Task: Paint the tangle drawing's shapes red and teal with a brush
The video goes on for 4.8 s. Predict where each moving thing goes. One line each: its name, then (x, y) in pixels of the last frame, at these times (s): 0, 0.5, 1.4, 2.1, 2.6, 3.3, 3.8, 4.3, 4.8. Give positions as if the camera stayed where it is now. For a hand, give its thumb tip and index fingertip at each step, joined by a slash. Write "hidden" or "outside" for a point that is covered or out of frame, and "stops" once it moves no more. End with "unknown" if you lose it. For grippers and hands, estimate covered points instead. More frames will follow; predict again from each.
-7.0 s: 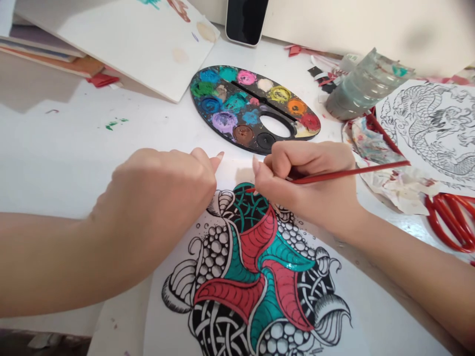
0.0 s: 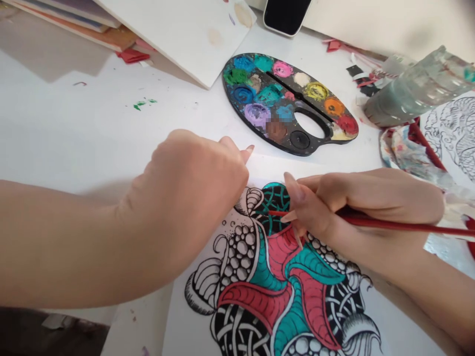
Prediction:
thin red paintbrush: hidden (370, 227) (360, 228) (362, 231) (364, 233) (406, 181) hidden hidden (353, 41)
left hand: (222, 158)/(220, 173) (219, 175)/(235, 160) (217, 164)/(234, 155) (233, 157)/(224, 158) (237, 154)/(230, 154) (238, 156)/(204, 179) (232, 152)/(209, 177) (228, 157)/(208, 178) (235, 153)/(212, 177)

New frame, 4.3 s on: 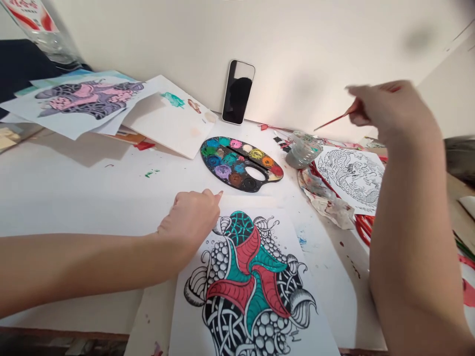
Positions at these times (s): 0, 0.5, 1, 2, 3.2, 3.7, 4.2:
thin red paintbrush: (354, 109) (258, 143) (254, 153) (288, 167) (304, 335) outside (341, 260)
red and teal tangle drawing sheet: (249, 285) (249, 285) (249, 285) (249, 285) (216, 273) (207, 250) (243, 260)
right hand: (338, 89)/(347, 115) (224, 124)/(247, 153) (221, 140)/(248, 163) (240, 142)/(255, 181) (271, 307)/(258, 288) outside/(244, 326) (312, 255)/(287, 223)

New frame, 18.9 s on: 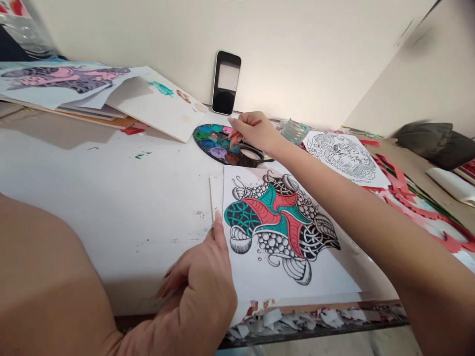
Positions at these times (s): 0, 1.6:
thin red paintbrush: (246, 131) (313, 228)
left hand: (194, 250)/(200, 213) (179, 266)/(189, 222)
right hand: (218, 119)/(235, 133) (265, 212)/(307, 234)

